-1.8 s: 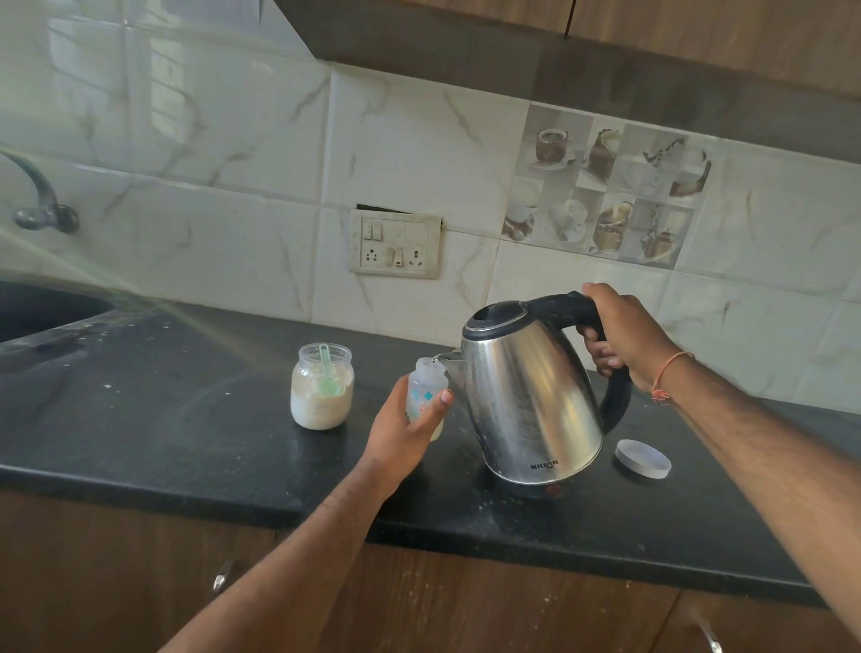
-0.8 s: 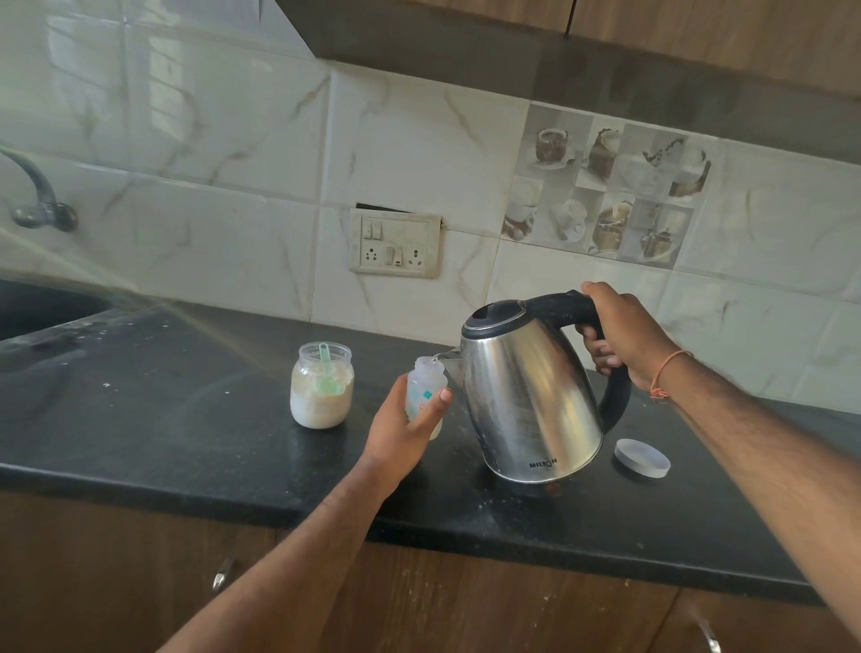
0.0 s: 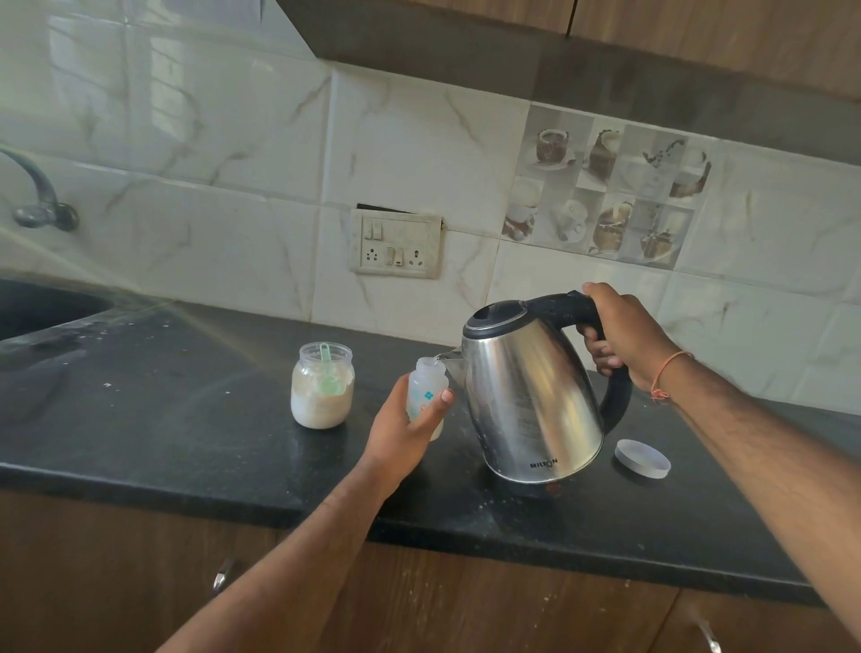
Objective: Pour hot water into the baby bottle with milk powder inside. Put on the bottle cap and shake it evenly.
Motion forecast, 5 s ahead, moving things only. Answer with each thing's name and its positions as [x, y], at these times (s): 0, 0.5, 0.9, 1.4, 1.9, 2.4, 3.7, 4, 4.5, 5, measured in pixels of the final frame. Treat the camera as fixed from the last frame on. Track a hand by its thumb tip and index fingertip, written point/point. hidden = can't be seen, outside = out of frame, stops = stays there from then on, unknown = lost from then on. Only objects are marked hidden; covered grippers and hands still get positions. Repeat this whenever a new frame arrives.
stainless steel electric kettle: [531, 394] [535, 396] [545, 404] [555, 417] [530, 401] [496, 377] [482, 360] stops
patterned baby bottle: [428, 399] [433, 402] [435, 406] [438, 406] [437, 404] [439, 403] [457, 436] stops
bottle nipple with blue screw ring: hidden hidden hidden hidden [587, 415] hidden hidden hidden [580, 444] [570, 412]
left hand: [450, 389]/[423, 370] [456, 394]/[432, 376] [461, 398]/[440, 383] [465, 400]/[438, 381] [460, 398]/[437, 378] [459, 397]/[441, 377] [481, 446]/[458, 401] [494, 449]/[458, 403] [496, 452]/[455, 405] [486, 452]/[456, 405]
right hand: [583, 289]/[593, 334] [589, 292]/[597, 337] [626, 317]/[624, 361] [657, 364]/[644, 388] [625, 356]/[611, 381] [582, 335]/[560, 356] [568, 402]/[573, 387] [573, 420]/[589, 399] [564, 452]/[582, 429] [560, 417]/[578, 396]

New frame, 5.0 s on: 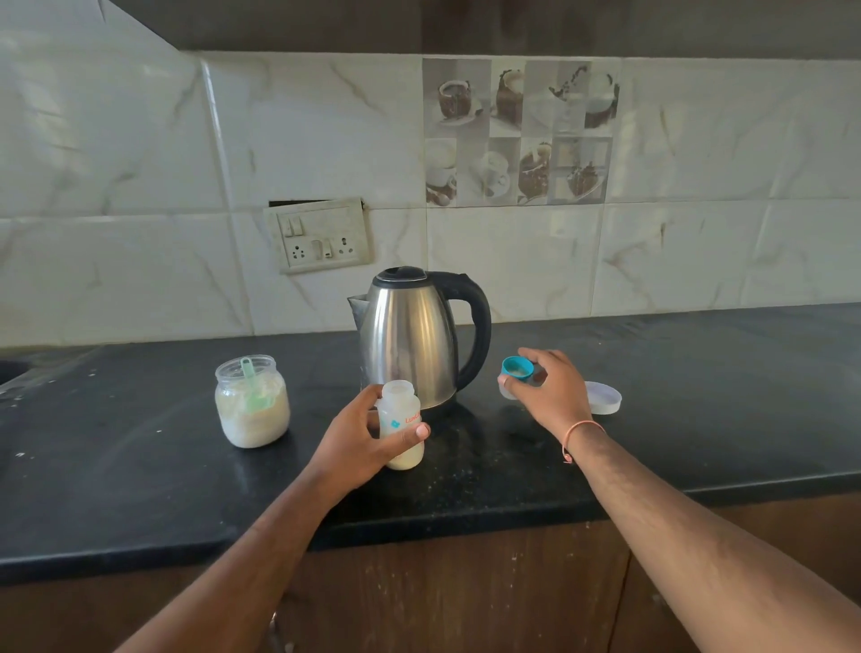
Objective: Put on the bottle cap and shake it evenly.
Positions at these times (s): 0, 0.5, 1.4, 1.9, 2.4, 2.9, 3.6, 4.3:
bottle nipple with blue screw ring: [517, 369] [516, 362] [410, 373] [396, 385] stops
left hand: [424, 432]/[395, 389] [426, 430]/[396, 388] [427, 435]/[405, 412] [426, 434]/[409, 415] [428, 439]/[411, 416] [428, 445]/[413, 413] [426, 444]/[412, 414] [425, 440]/[419, 418]
right hand: [505, 376]/[521, 351] [506, 367]/[520, 340] [401, 395]/[407, 358] [393, 392]/[400, 369] [399, 394]/[404, 376] [389, 407]/[409, 372] [388, 407]/[408, 361] [401, 397]/[403, 362]

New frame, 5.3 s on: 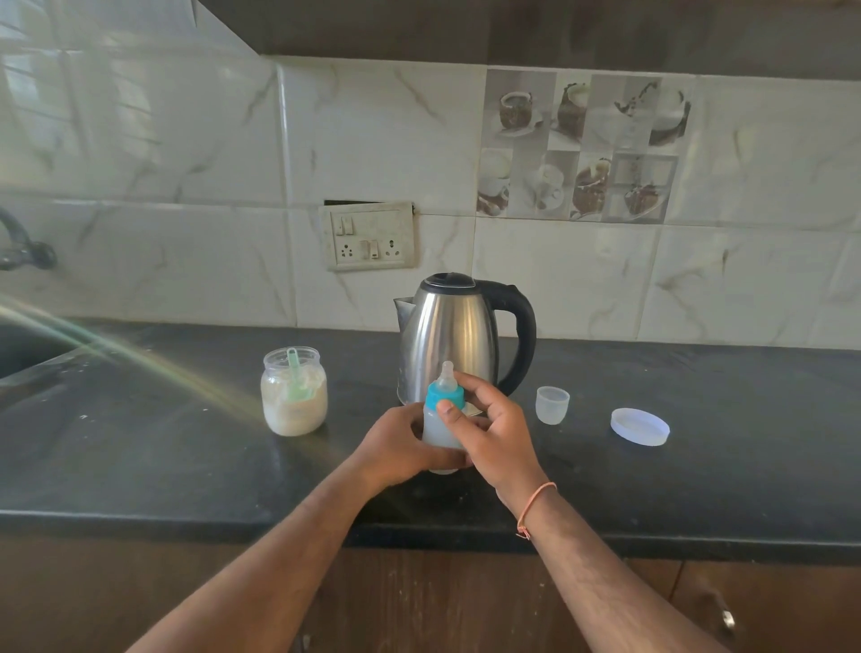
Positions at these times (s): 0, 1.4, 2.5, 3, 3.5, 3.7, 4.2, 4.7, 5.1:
clear plastic bottle cap: [552, 405] [552, 405] [552, 405] [552, 405] [552, 405] [552, 405] [530, 403] [491, 369] [458, 378]
left hand: [468, 455]/[450, 421] [485, 454]/[461, 431] [485, 464]/[456, 437] [476, 461]/[451, 450] [468, 470]/[454, 433] stops
right hand: [442, 400]/[453, 372] [450, 402]/[457, 374] [452, 401]/[461, 375] [448, 401]/[467, 373] [527, 417]/[561, 379] [525, 415]/[563, 379] [513, 415]/[544, 379] [486, 377]/[490, 339] [452, 387]/[450, 350]

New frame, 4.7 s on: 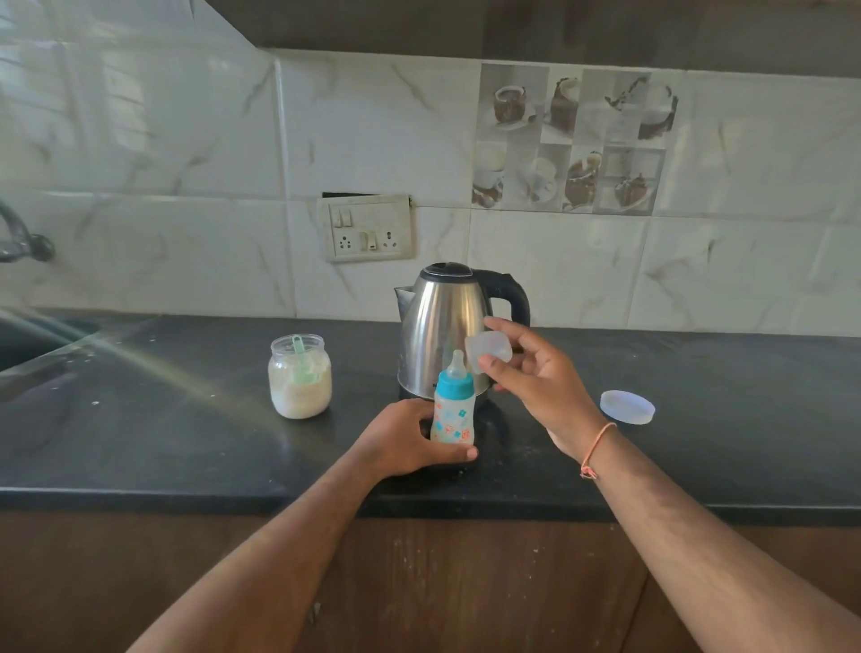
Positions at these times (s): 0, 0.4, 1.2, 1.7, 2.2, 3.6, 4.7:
patterned baby bottle: [453, 421] [453, 421] [453, 420] [452, 418] [456, 418] [495, 408] [530, 389]
bottle nipple with blue screw ring: [455, 380] [454, 383] [455, 384] [455, 385] [460, 383] [527, 377] [574, 381]
clear plastic bottle cap: [488, 351] [457, 360] [455, 367] [455, 368] [464, 367] [540, 369] [589, 380]
right hand: [484, 358]/[488, 323] [452, 368]/[450, 335] [444, 389]/[448, 343] [426, 406]/[451, 344] [441, 423]/[484, 336] [516, 369]/[550, 365] [545, 367]/[590, 371]

